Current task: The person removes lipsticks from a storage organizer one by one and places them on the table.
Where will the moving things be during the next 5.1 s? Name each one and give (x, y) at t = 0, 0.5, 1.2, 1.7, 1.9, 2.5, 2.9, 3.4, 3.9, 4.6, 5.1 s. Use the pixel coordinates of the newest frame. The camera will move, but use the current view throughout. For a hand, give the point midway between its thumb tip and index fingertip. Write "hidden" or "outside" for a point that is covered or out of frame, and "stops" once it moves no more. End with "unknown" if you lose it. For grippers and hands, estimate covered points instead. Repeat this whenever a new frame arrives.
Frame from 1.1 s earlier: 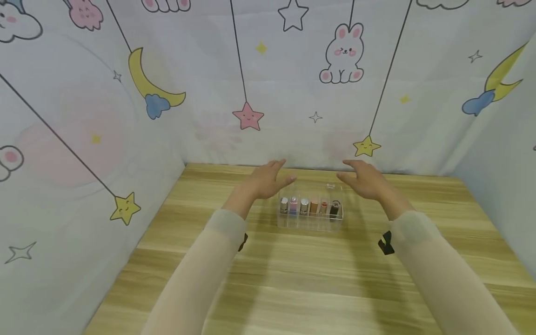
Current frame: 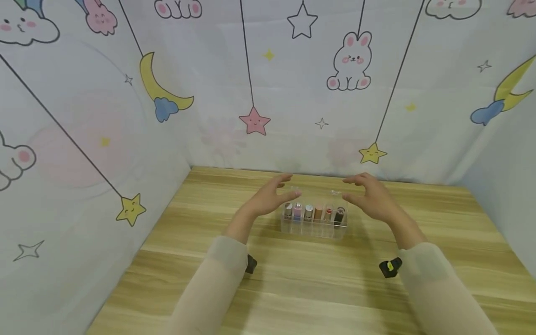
black lipstick: (339, 216) (339, 216) (339, 216) (339, 216) (339, 216) (337, 218) (337, 217) (337, 213) (338, 210) (340, 204) (341, 202)
left hand: (292, 183) (292, 185) (291, 191) (291, 200) (290, 202) stops
right hand: (337, 188) (335, 196) (332, 203) (332, 207) (331, 208) (330, 211) (330, 210) (331, 207) (331, 201) (334, 195) (336, 192)

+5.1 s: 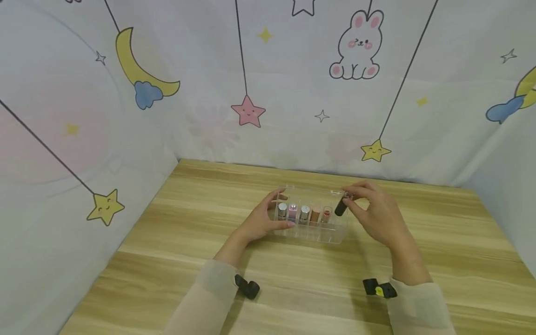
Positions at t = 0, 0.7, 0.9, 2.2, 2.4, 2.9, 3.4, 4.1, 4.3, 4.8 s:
black lipstick: (343, 206) (347, 201) (350, 199) (359, 200) (357, 202) (355, 207) (353, 213) stops
right hand: (337, 194) (343, 190) (347, 188) (354, 188) (352, 191) (349, 197) (347, 203) (346, 203) (346, 203) (337, 196)

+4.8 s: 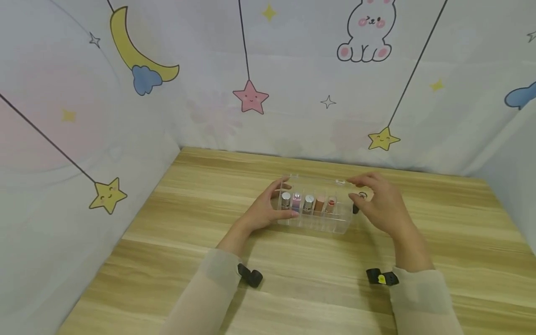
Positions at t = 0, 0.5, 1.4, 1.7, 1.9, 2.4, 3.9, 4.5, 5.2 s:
gold lipstick with clear cap: (331, 206) (331, 206) (330, 206) (330, 206) (330, 205) (331, 204) (338, 196) (344, 192) (356, 186)
right hand: (342, 187) (326, 196) (322, 200) (323, 199) (323, 199) (324, 197) (337, 185) (346, 181) (359, 177)

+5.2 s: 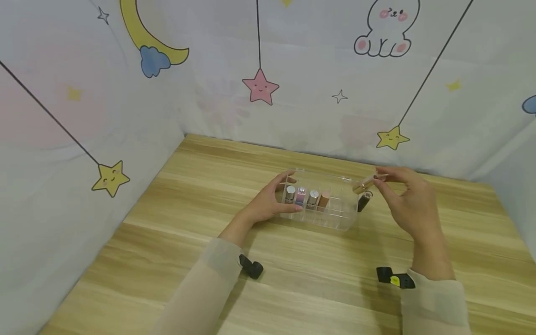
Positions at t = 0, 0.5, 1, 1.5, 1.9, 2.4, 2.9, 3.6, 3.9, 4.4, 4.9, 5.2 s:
gold lipstick with clear cap: (365, 184) (384, 184) (397, 186) (394, 193) (389, 196) (381, 200) stops
right hand: (369, 175) (386, 175) (391, 175) (385, 182) (382, 186) (373, 191) (373, 194) (371, 195) (371, 195) (372, 192) (368, 189) (364, 188)

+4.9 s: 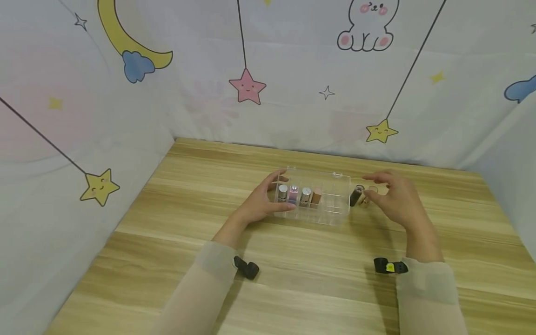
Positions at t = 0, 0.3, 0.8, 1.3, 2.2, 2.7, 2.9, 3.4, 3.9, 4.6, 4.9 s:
right hand: (358, 184) (354, 183) (347, 183) (336, 185) (319, 192) (311, 192) (309, 192) (309, 191) (310, 189) (313, 187) (315, 185)

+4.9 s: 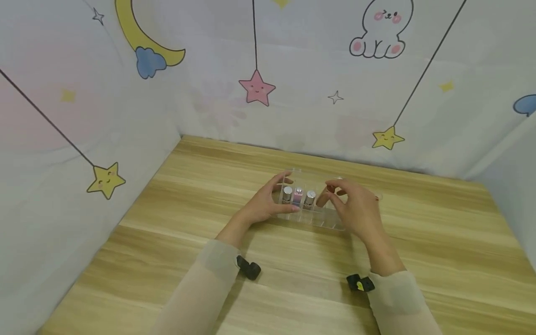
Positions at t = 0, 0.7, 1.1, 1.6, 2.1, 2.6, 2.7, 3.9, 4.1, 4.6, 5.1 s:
square orange-brown lipstick: (325, 196) (330, 192) (335, 190) (347, 186) (357, 183) (364, 182) (365, 183) (369, 195) (368, 198) (366, 201) (363, 205)
right hand: (321, 188) (329, 183) (336, 180) (350, 176) (361, 173) (367, 172) (367, 173) (367, 186) (365, 189) (362, 194) (359, 199)

